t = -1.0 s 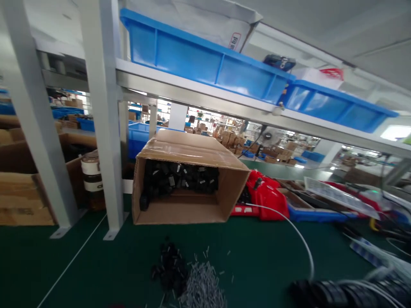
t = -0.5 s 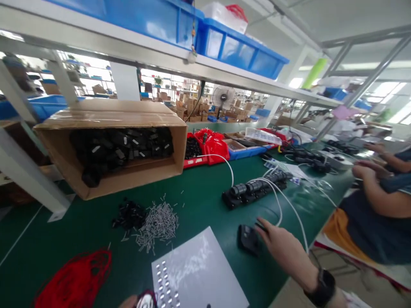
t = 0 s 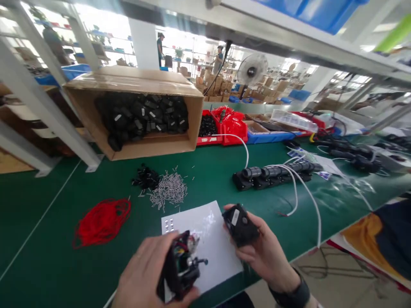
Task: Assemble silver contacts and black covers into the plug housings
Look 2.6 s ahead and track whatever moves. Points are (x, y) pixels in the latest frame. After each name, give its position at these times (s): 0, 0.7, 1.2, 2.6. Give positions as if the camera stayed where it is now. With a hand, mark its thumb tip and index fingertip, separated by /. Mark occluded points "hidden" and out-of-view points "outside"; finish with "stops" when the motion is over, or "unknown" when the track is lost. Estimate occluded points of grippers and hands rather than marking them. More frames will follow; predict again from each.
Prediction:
black plug housing with white cable: (182, 264) (183, 255) (153, 266) (174, 242)
black plastic cover: (241, 225) (191, 255) (171, 264) (173, 265)
left hand: (191, 283)/(177, 240) (186, 260)/(185, 229) (163, 278)/(167, 237) unknown
right hand: (241, 211)/(224, 209) (191, 253)/(188, 227) (169, 278)/(174, 251) (199, 257)/(180, 253)

